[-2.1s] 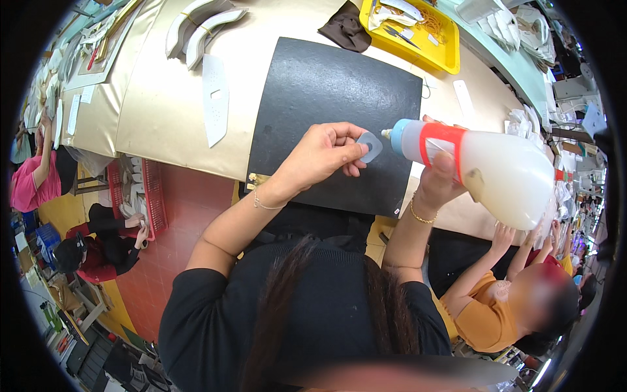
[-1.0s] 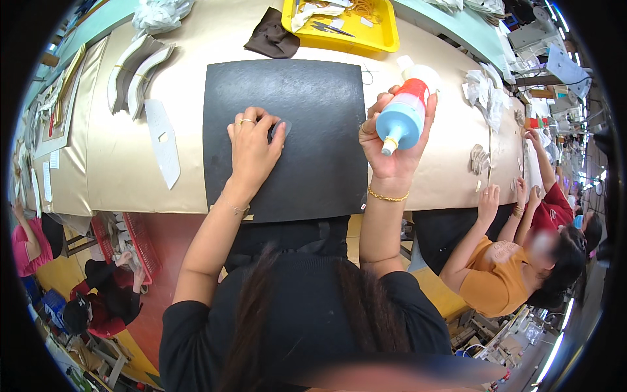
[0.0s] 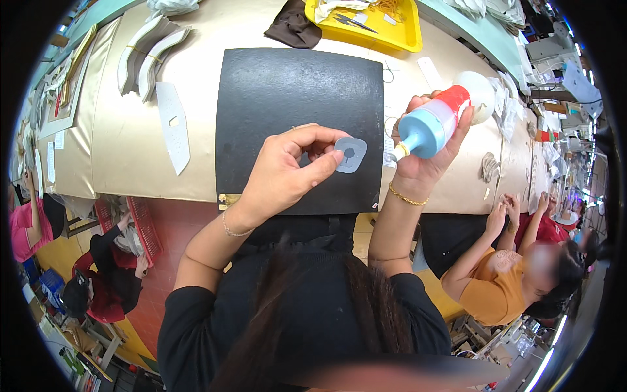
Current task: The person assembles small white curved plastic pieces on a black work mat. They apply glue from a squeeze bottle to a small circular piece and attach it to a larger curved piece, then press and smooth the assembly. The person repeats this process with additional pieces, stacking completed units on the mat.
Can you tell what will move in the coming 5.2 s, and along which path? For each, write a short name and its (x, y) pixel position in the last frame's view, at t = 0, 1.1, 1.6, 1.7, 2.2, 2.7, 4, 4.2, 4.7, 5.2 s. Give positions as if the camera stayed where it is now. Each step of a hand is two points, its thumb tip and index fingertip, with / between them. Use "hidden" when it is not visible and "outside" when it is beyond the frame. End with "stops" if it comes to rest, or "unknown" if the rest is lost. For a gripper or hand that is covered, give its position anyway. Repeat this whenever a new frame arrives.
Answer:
glue squeeze bottle with blue cap and red band: (446, 114) (429, 99) (438, 97) (436, 92) (435, 90) (428, 97) (475, 138) (468, 131) (463, 133) (460, 135)
small translucent rounded patch: (349, 154) (296, 116) (295, 116) (297, 116) (333, 141) stops
left hand: (337, 154)/(345, 142) (297, 120)/(300, 114) (299, 119)/(300, 114) (301, 118)/(301, 116) (300, 116)/(299, 97) (392, 160)/(360, 133) (335, 156)/(337, 154) (331, 151)/(332, 148) (329, 144)/(327, 141) (316, 142)/(312, 119)
right hand: (476, 115)/(440, 93) (393, 91)/(419, 84) (399, 84)/(418, 77) (397, 79)/(414, 71) (464, 91)/(429, 72) (463, 97)/(420, 74) (503, 151)/(478, 120) (493, 139)/(467, 110) (487, 138)/(458, 108) (484, 142)/(459, 111)

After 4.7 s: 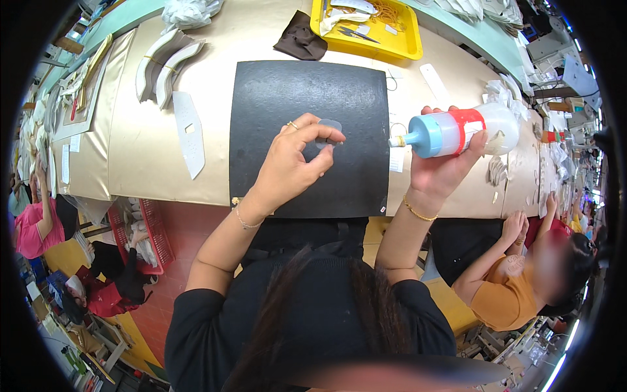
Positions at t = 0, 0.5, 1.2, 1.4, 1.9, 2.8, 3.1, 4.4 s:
glue squeeze bottle with blue cap and red band: (462, 132) (460, 134) (452, 159) (441, 163) (439, 163) (431, 151) (437, 144) (444, 176)
small translucent rounded patch: (329, 131) (329, 131) (330, 143) (331, 148) (336, 149) (336, 151) (340, 150) (341, 141)
left hand: (335, 148)/(333, 145) (324, 148)/(320, 126) (331, 141)/(332, 131) (335, 147)/(333, 140) (338, 149)/(336, 145) (339, 149)/(339, 145) (340, 150)/(340, 146) (340, 142)/(341, 134)
right hand: (486, 135)/(457, 108) (482, 138)/(458, 112) (422, 164)/(433, 116) (396, 166)/(421, 112) (391, 161)/(423, 111) (386, 145)/(417, 108) (397, 138)/(427, 108) (408, 183)/(435, 135)

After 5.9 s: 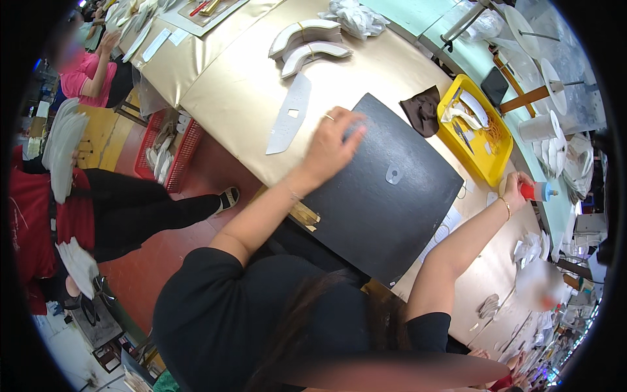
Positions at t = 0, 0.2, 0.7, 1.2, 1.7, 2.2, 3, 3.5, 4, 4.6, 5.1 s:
white curved piece with cutout: (291, 114) (294, 108) (295, 113) (337, 129) (367, 202) (359, 240) (350, 236) (359, 231) (358, 237) (358, 237) (353, 239)
left hand: (358, 131)/(357, 114) (301, 109)/(282, 91) (308, 109)/(297, 97) (326, 117)/(329, 103) (358, 196)/(362, 183) (368, 182)/(384, 158) (362, 225)/(377, 189) (353, 215)/(352, 207) (360, 219)/(377, 200) (365, 211)/(379, 199) (356, 229)/(368, 213)
right hand: (530, 199)/(532, 183) (539, 203)/(529, 181) (413, 177)/(417, 158) (400, 185)/(406, 164) (387, 229)/(398, 204) (370, 254)/(375, 247) (368, 246)/(369, 236) (375, 241)/(380, 233) (387, 210)/(391, 208) (406, 215)/(410, 215) (363, 239)/(386, 208)

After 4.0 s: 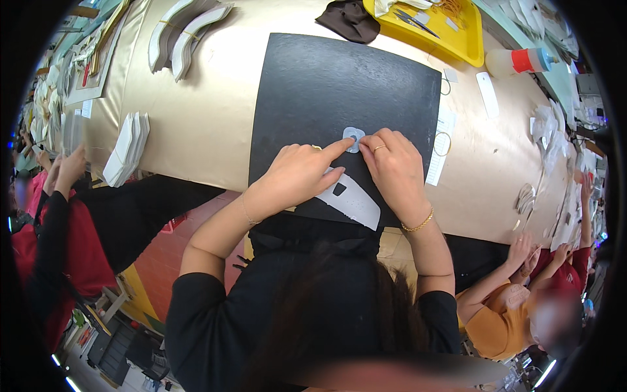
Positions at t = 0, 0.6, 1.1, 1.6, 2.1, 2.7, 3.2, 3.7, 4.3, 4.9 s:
white curved piece with cutout: (343, 195) (343, 195) (339, 200) (350, 165) (351, 144) stops
left hand: (339, 172)/(348, 140) (339, 161)/(349, 140) (336, 190)/(342, 164) (313, 154)/(324, 152) (335, 142)/(323, 132) (334, 142)/(323, 132) (334, 141)/(324, 132) (335, 141)/(323, 132) (335, 142)/(324, 132) (330, 143)/(324, 130)
right hand: (364, 147)/(368, 143) (389, 143)/(393, 143) (350, 196)/(359, 150) (381, 172)/(377, 157) (370, 151)/(380, 133) stops

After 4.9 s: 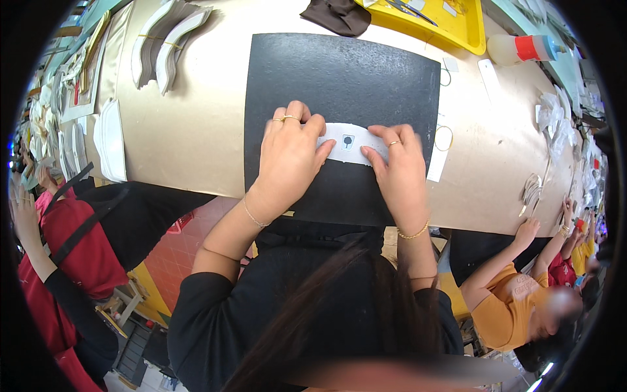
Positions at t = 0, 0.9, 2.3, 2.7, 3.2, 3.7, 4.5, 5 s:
white curved piece with cutout: (348, 142) (343, 141) (347, 125) (350, 123) (342, 130) (328, 132) (350, 140) (355, 136)
left hand: (325, 144)/(318, 132) (321, 168)/(341, 144) (317, 147)/(333, 124) (316, 144)/(332, 121) (315, 160)/(333, 135) (317, 173)/(336, 146) (331, 180)/(350, 145) (328, 142)/(315, 106)
right hand: (368, 149)/(375, 130) (373, 154)/(358, 135) (338, 141)/(339, 124) (341, 149)/(340, 126) (338, 167)/(343, 141) (348, 154)/(345, 130) (378, 148)/(372, 124) (380, 156)/(395, 122)

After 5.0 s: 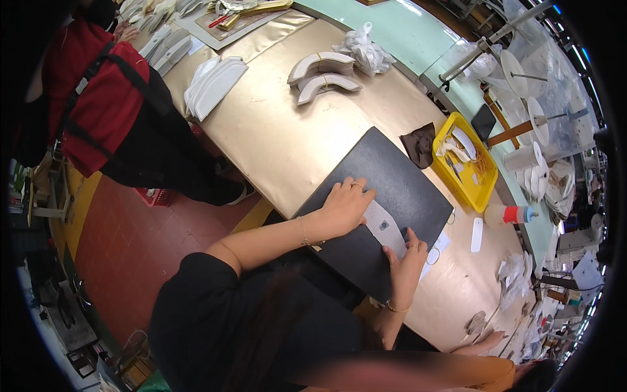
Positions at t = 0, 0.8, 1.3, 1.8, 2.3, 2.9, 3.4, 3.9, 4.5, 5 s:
small translucent rounded patch: (383, 225) (369, 223) (369, 223) (369, 223) (360, 218) (351, 212) (299, 129) (290, 129) stops
white curved piece with cutout: (383, 226) (374, 229) (374, 229) (374, 229) (374, 229) (360, 221) (303, 131) (294, 130) stops
left hand: (363, 221)/(372, 193) (345, 211)/(355, 199) (349, 234)/(361, 225) (374, 225)/(397, 195) (377, 233)/(397, 201) (376, 198)/(384, 178) (293, 105)/(275, 75) (224, 73)/(196, 62) (229, 95)/(210, 79) (224, 87)/(204, 79)
right hand: (388, 249)/(410, 232) (347, 275)/(356, 264) (366, 257)/(373, 238) (385, 267)/(394, 247) (370, 264)/(384, 244) (368, 261)/(381, 246) (377, 262)/(386, 243) (370, 260)/(379, 239) (370, 255)/(379, 232) (370, 254)/(380, 232)

